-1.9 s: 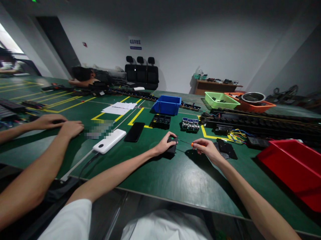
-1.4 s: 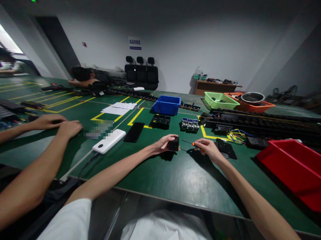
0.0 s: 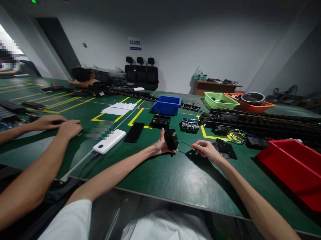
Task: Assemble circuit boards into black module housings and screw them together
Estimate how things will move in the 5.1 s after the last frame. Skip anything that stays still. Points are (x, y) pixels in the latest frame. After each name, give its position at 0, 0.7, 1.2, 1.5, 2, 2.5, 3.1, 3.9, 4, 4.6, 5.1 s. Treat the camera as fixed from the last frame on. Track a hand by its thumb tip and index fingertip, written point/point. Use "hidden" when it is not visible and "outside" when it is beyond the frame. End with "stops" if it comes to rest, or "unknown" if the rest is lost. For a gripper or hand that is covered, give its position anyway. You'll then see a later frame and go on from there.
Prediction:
left hand: (161, 129)/(179, 142) (165, 130)/(177, 137) (168, 131)/(177, 141) (169, 132)/(178, 142) (171, 132)/(178, 140) (172, 133)/(178, 140) (172, 133)/(178, 139) (172, 133)/(176, 138) (173, 134)/(176, 137) (177, 139)/(174, 136) (176, 137)/(175, 136)

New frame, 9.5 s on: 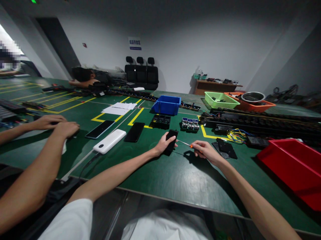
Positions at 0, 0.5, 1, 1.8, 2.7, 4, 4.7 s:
left hand: (176, 136)/(175, 135) (175, 136)/(174, 135) (175, 136)/(174, 135) (176, 138)/(175, 136) (176, 138)/(175, 137) (178, 145)/(173, 133) (177, 143)/(171, 133)
right hand: (193, 144)/(191, 148) (192, 144)/(191, 148) (192, 144)/(191, 148) (193, 145)/(191, 148) (193, 149)/(193, 150) (196, 142)/(195, 145) (198, 138)/(196, 144)

